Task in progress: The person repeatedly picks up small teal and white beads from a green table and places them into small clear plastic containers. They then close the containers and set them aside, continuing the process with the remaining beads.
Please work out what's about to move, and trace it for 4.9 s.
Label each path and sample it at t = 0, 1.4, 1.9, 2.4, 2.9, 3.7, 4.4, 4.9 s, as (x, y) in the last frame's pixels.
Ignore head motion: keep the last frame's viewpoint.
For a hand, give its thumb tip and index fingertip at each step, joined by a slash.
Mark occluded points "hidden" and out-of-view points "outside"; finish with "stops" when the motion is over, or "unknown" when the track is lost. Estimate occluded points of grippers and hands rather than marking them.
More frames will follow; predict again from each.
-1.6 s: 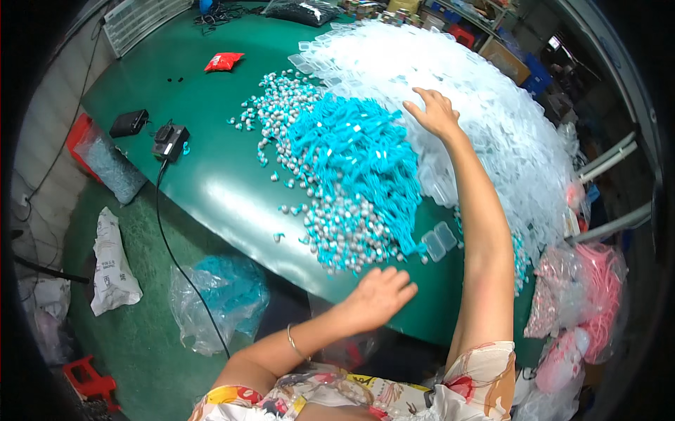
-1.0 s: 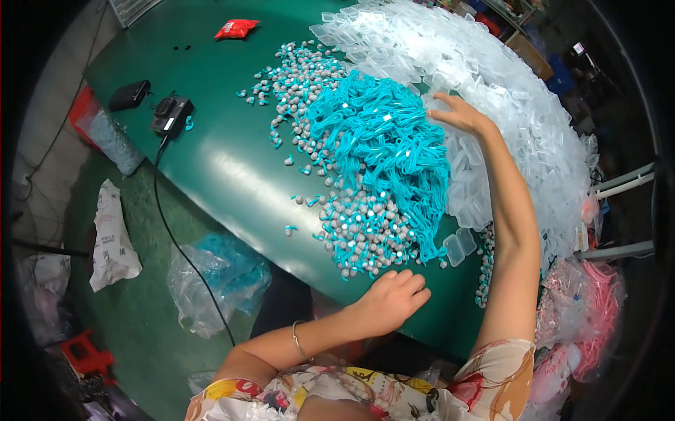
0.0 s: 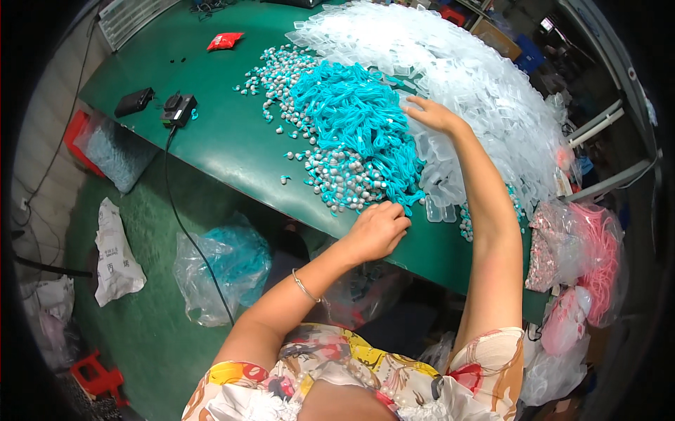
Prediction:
clear hinged plastic case: (441, 208) (418, 243) (417, 244) (422, 250) (422, 250) (422, 250) (423, 245) (418, 251)
bunch of clear plastic cases: (433, 142) (443, 168) (443, 168) hidden hidden hidden hidden hidden
teal and white bead: hidden hidden hidden hidden hidden (404, 248) (419, 261) (409, 259)
teal and white bead: hidden hidden hidden hidden (439, 242) (446, 250) (431, 273) (421, 271)
left hand: (404, 232)/(407, 225) (368, 198)/(367, 194) (384, 223)/(385, 222) (393, 233)/(394, 228) (404, 237)/(402, 239) (398, 243)/(400, 239) (412, 258)/(413, 253) (408, 266)/(414, 245)
right hand: (402, 112)/(406, 98) (416, 238)/(425, 227) (415, 234)/(423, 225) (463, 221)/(467, 219) (458, 232)/(461, 230) (451, 242)/(453, 237) (421, 261)/(427, 256) (417, 226)/(421, 220)

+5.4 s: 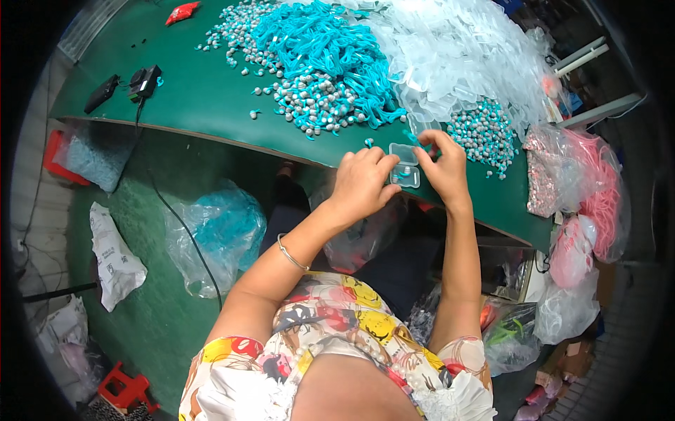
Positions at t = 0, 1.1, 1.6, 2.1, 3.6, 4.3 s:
bundled teal cord: (416, 141) (411, 146) (413, 148) (413, 148) (406, 172) (405, 176)
right hand: (415, 150)/(419, 141) (420, 154)/(423, 145) (412, 178)/(414, 174) (420, 180)/(421, 175) (425, 174)/(422, 167) (414, 166)/(418, 152)

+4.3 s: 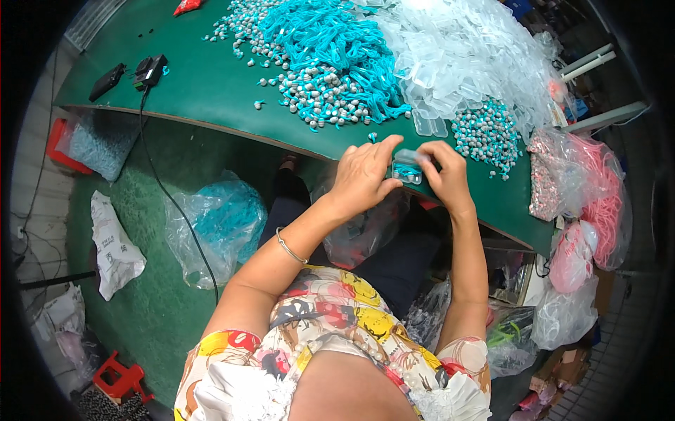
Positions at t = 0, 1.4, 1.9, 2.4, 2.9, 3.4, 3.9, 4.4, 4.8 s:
clear hinged plastic case: (407, 167) (406, 189) (410, 167) (402, 163) (411, 212) hidden hidden hidden hidden
clear hinged plastic case: hidden hidden hidden hidden hidden (413, 159) (404, 165) (404, 165) (397, 154)
teal and white bead: hidden hidden hidden hidden hidden hidden (460, 149) (429, 165) (410, 160)
left hand: (398, 183)/(399, 153) (398, 190)/(398, 177) (402, 177)/(408, 158) (399, 180)/(406, 160) (400, 226)/(407, 207) (372, 151)/(375, 140) (373, 142)/(372, 137) (385, 161)/(388, 153) (386, 168)/(387, 162)
right hand: (416, 162)/(420, 148) (403, 192)/(409, 177) (411, 176)/(417, 160) (421, 133)/(421, 114) (434, 120)/(435, 114) (428, 175)/(425, 172) (459, 152)/(462, 146) (432, 168)/(432, 158) (410, 164)/(411, 155)

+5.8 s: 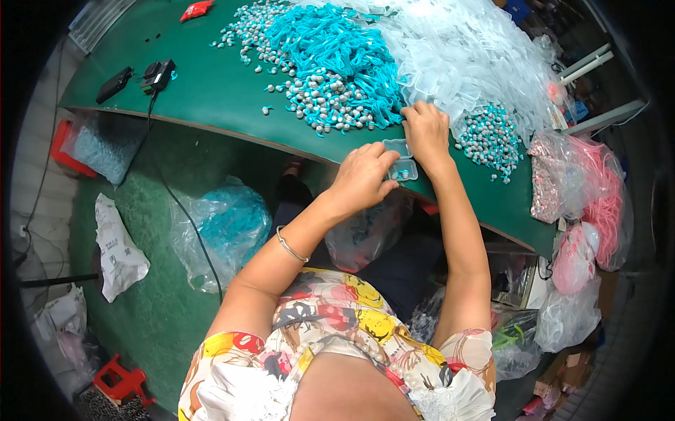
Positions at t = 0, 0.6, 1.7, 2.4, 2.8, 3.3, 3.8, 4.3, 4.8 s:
clear hinged plastic case: (400, 160) (400, 161) (400, 164) (407, 174) (410, 194) hidden hidden hidden hidden
clear hinged plastic case: hidden hidden hidden (412, 130) (412, 130) (421, 132) (410, 170) stops
bundled teal cord: (399, 117) (398, 119) (401, 170) hidden hidden hidden hidden hidden hidden
teal and white bead: hidden hidden hidden hidden hidden hidden hidden (491, 173) (420, 176)
left hand: (392, 184)/(396, 156) (390, 184)/(397, 158) (389, 185)/(396, 158) (397, 181)/(399, 161) (401, 196)/(396, 187) (404, 208)/(401, 198) (382, 142)/(385, 140) (382, 149)/(382, 142) (396, 170)/(398, 163)
right hand: (405, 121)/(402, 112) (410, 124)/(407, 118) (419, 157)/(415, 147) (407, 183)/(412, 165) (414, 174)/(412, 166) (424, 136)/(428, 130) (419, 173)/(420, 166) (493, 175)/(495, 173) (420, 182)/(422, 175)

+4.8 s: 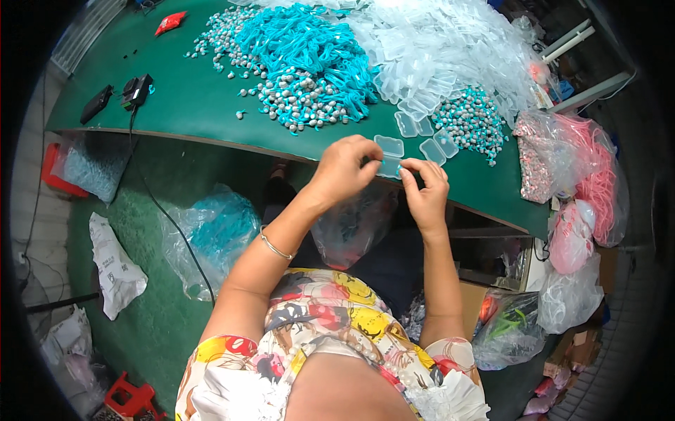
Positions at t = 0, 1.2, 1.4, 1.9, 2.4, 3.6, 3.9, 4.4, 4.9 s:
clear hinged plastic case: (388, 157) (391, 163) (391, 160) (390, 158) (388, 157) (391, 170) (394, 189) (393, 208) (396, 210)
bundled teal cord: hidden (372, 107) (382, 108) (392, 161) (385, 163) hidden hidden hidden hidden
left hand: (376, 162)/(377, 155) (384, 179)/(383, 154) (384, 180)/(384, 154) (383, 180)/(382, 153) (383, 180)/(382, 153) (385, 177)/(376, 167) (389, 199)/(379, 185) (393, 227)/(384, 200) (392, 232)/(384, 203)
right hand: (401, 172)/(403, 165) (367, 112)/(371, 104) (375, 112)/(379, 105) (402, 167)/(405, 159) (400, 165)/(396, 157) (391, 177)/(394, 165) (395, 197)/(396, 182) (397, 216)/(401, 197) (395, 219)/(400, 200)

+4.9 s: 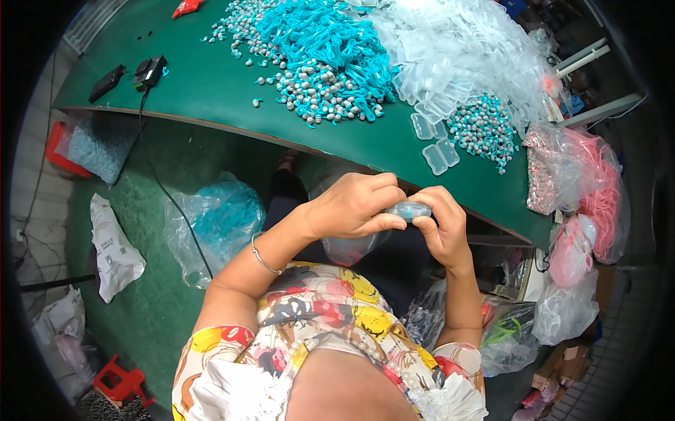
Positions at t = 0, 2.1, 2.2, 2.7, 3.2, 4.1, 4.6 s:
clear hinged plastic case: (408, 210) (396, 198) (387, 211) hidden hidden hidden hidden
clear hinged plastic case: (441, 156) (439, 156) (438, 154) (411, 160) (400, 153) stops
teal and white bead: hidden hidden hidden hidden hidden (445, 145) (408, 165)
left hand: (403, 231)/(397, 202) (386, 202)/(385, 190) (382, 214)/(378, 207) (368, 166)/(370, 158) (354, 114)/(354, 113) (369, 147)/(370, 140) (388, 159)/(391, 153)
right hand: (408, 219)/(413, 200) (434, 168)/(443, 153) (437, 165)/(447, 153) (418, 165)/(419, 158) (434, 160)/(434, 154) (445, 148)/(449, 143) (409, 169)/(412, 163)

